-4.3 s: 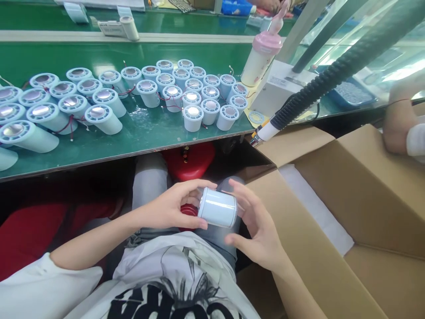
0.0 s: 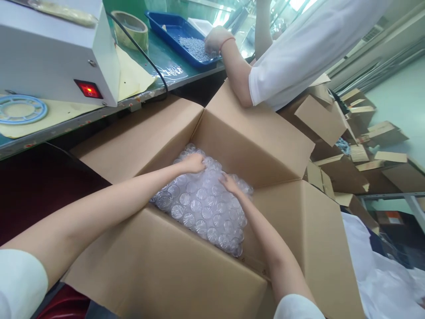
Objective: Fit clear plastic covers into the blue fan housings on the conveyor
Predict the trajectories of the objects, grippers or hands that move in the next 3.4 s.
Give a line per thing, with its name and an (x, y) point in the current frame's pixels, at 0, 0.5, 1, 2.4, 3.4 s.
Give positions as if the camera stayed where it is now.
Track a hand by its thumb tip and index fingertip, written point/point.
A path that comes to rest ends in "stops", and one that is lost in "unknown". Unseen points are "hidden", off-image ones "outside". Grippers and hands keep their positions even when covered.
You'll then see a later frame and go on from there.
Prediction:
small stack of clear plastic covers: hidden (198, 156) (197, 162) (202, 165) (200, 164)
left hand: (208, 166)/(205, 164) (203, 153)/(201, 153) (198, 149)/(199, 152) (206, 164)/(206, 164) (204, 160)/(204, 160)

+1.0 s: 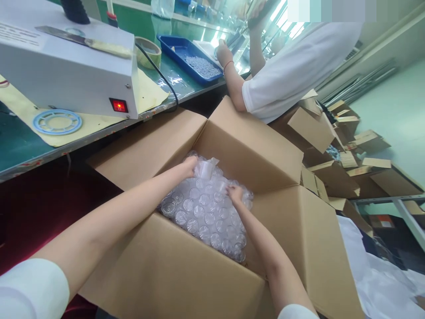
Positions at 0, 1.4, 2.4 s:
left hand: (204, 155)/(204, 159) (213, 169)/(212, 170) (210, 166)/(210, 166)

